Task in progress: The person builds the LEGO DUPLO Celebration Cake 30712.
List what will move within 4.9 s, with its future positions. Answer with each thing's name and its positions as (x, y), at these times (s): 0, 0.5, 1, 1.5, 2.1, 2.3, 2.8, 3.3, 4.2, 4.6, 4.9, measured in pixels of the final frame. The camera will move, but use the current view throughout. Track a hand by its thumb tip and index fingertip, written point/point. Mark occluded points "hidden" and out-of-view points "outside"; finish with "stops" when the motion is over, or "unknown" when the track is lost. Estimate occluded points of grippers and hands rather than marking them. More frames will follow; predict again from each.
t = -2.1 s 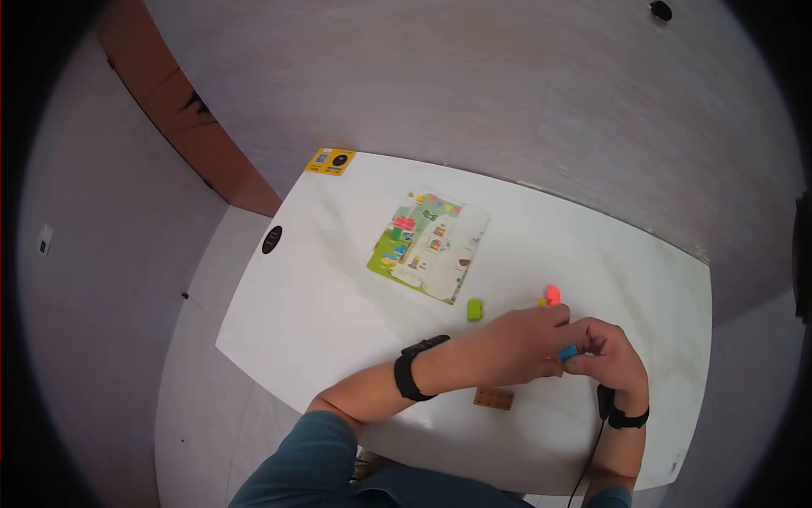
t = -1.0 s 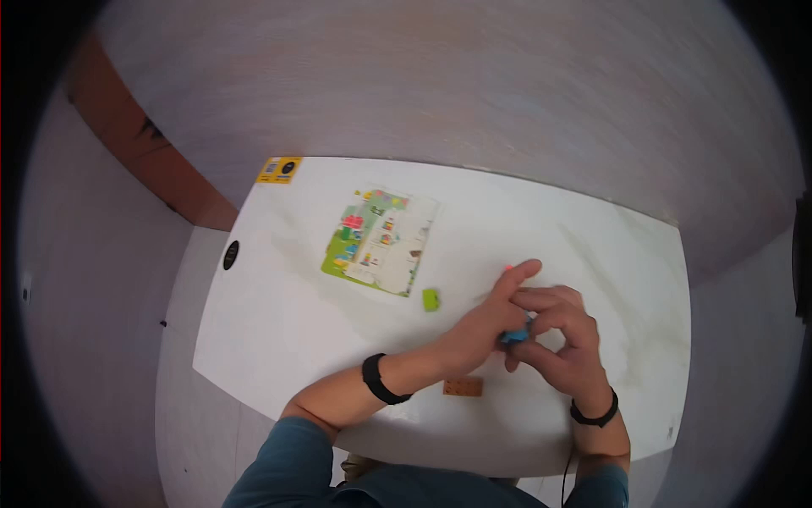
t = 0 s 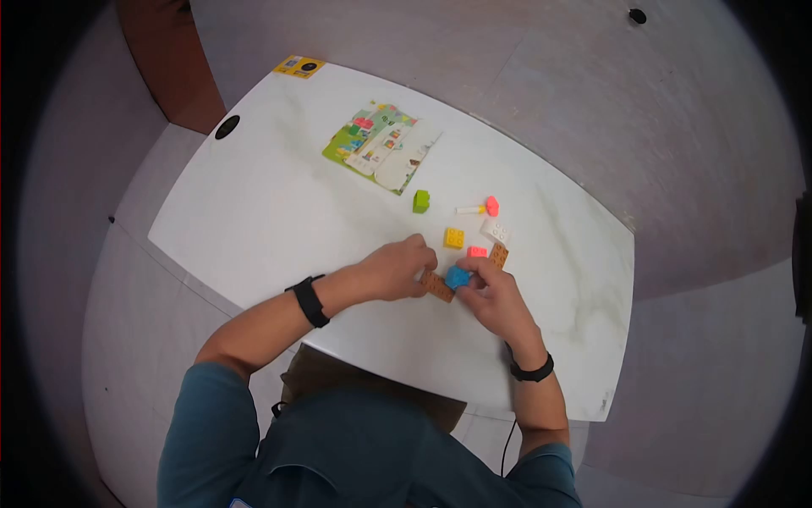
blue square brick: (457, 277) (431, 284) (426, 283) (436, 279) stops
pink square brick: (477, 254) (477, 254) (477, 254) (472, 256) (472, 259) (474, 260) (473, 259) (516, 226) (479, 250) stops
right hand: (462, 285)/(462, 264) (435, 292)/(431, 270) (432, 293)/(427, 272) (471, 262)/(472, 242) (479, 260)/(472, 236) (497, 254)/(493, 231) (473, 257)/(468, 236) (514, 235)/(518, 206) (489, 254)/(480, 231) (475, 251)/(475, 232) (479, 252)/(478, 225)

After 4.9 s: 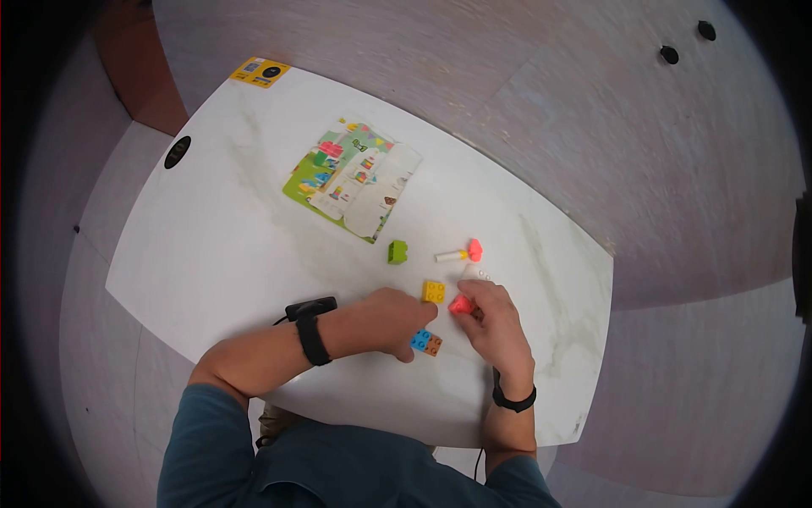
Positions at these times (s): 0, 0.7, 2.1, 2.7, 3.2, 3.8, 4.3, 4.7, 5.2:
pink square brick: (462, 305) (461, 306) (461, 306) (461, 306) (461, 306) (461, 306) (458, 308) (460, 331) (457, 339)
lime green square brick: (398, 253) (398, 253) (479, 315) (473, 346) (472, 353) stops
right hand: (461, 311)/(461, 283) (499, 317)/(500, 302) (481, 308)/(471, 303) (494, 340)/(493, 337) (476, 359)/(475, 335) (479, 360)/(478, 333) (461, 319)/(460, 294) (461, 335)/(456, 314) (452, 349)/(450, 330)

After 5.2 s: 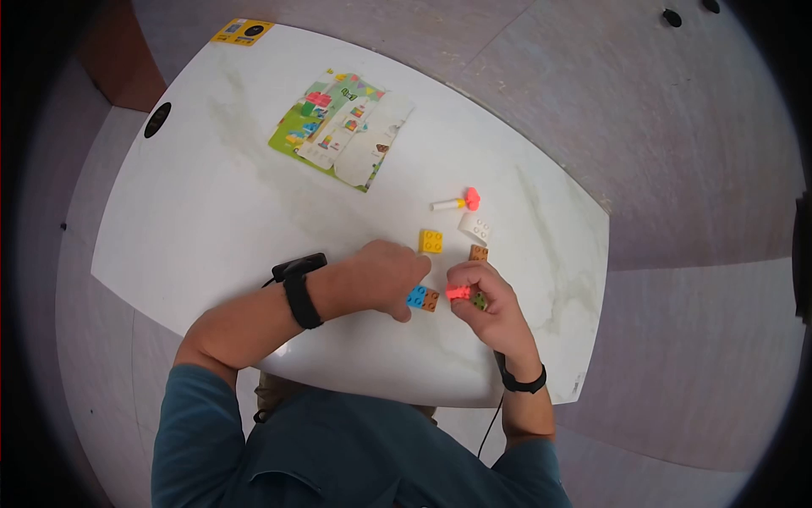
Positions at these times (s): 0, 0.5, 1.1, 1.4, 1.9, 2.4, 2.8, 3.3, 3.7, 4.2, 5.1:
pink square brick: (458, 292) (434, 300) (431, 298) (434, 297) (437, 295) stops
lime green square brick: (480, 300) (480, 300) (480, 300) (480, 300) (474, 306) (476, 311) (430, 304) (415, 299) (423, 297) stops
yellow square brick: (431, 241) (431, 241) (431, 241) (431, 241) (431, 241) (431, 241) (431, 241) (431, 241) (432, 243) (459, 257) (456, 299)
left hand: (400, 312)/(405, 278) (400, 310)/(407, 277) (389, 311)/(408, 279) (388, 298)/(404, 275) (394, 300)/(405, 275) (394, 300)/(406, 275) (394, 301)/(409, 276) (397, 304)/(412, 275) stops
right hand: (454, 303)/(451, 281) (433, 307)/(437, 297) (442, 310)/(447, 304) (489, 321)/(496, 298) (473, 316)/(479, 292) (468, 312)/(481, 294) (440, 312)/(445, 293) (424, 306)/(426, 287) (449, 257)/(442, 233) (460, 273)/(456, 244) (457, 316)/(455, 271)

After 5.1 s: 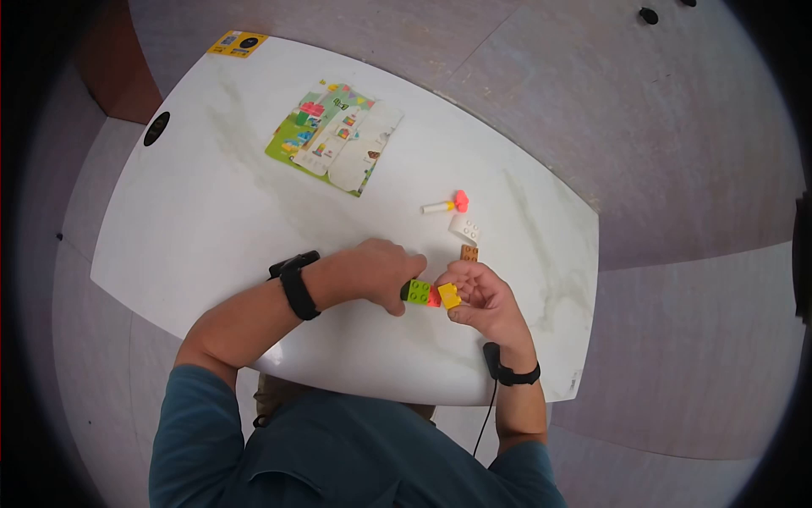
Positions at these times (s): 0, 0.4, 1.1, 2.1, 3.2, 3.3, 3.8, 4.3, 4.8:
brown flat plate: (468, 257) (468, 257) (468, 257) (470, 262) (431, 299) (431, 298) (438, 297) (439, 274) (435, 286)
white curved brick: (464, 229) (464, 229) (464, 229) (464, 229) (464, 229) (464, 229) (464, 229) (477, 236) (439, 271)
left hand: (395, 307)/(403, 273) (395, 305)/(404, 275) (400, 307)/(410, 282) (399, 309)/(407, 281) (402, 305)/(410, 279) (402, 306)/(410, 279) (413, 301)/(418, 278) (411, 280)/(416, 257) (411, 283)/(414, 258)
right hand: (451, 311)/(447, 267) (454, 298)/(455, 283) (440, 314)/(446, 300) (476, 281)/(482, 270) (443, 315)/(439, 299) (443, 315)/(439, 299) (482, 265)/(480, 246) (485, 250)/(487, 233) (454, 289)/(451, 263)

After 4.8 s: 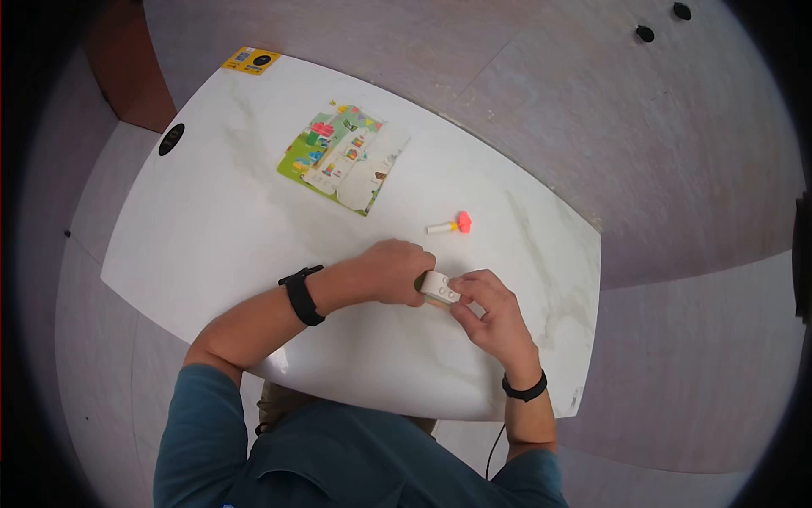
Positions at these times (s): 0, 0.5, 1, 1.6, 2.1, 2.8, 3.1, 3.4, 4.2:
pink flower piece: (463, 222) (463, 222) (466, 227) (453, 294) stops
white toy candle with yellow flame: (441, 227) (441, 227) (441, 227) (441, 227) (441, 227) (451, 229) (482, 251) (483, 284) (474, 290)
left hand: (414, 299)/(417, 275) (432, 303)/(429, 283) stops
right hand: (454, 305)/(452, 281) (479, 263)/(474, 252) (463, 231)/(460, 211) (451, 308)/(451, 283) (445, 306)/(449, 285) (459, 237)/(455, 224) (491, 249)/(483, 245) (498, 279)/(492, 271) (458, 288)/(470, 275)

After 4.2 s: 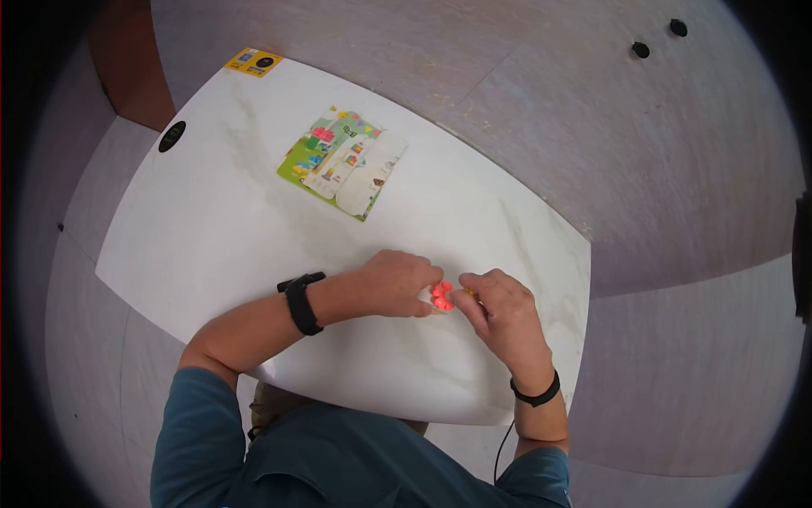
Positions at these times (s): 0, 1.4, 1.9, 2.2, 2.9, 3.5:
pink square brick: hidden (433, 310) (456, 251) (460, 245) stops
white curved brick: (429, 295) (433, 291) (461, 234) (466, 226) stops
pink flower piece: (443, 296) (446, 292) (468, 226) (473, 218) stops
white toy candle with yellow flame: (471, 293) (464, 289) (486, 214) (491, 206) stops
left hand: (427, 305)/(421, 288) (417, 306)/(418, 280) (443, 251)/(432, 219) (445, 242)/(433, 209) (441, 240)/(429, 208) (407, 336)/(416, 264)
right hand: (455, 292)/(465, 280) (462, 338)/(467, 314) (461, 326)/(468, 309) (461, 323)/(470, 308) (440, 363)/(450, 348) (436, 385)/(446, 381)

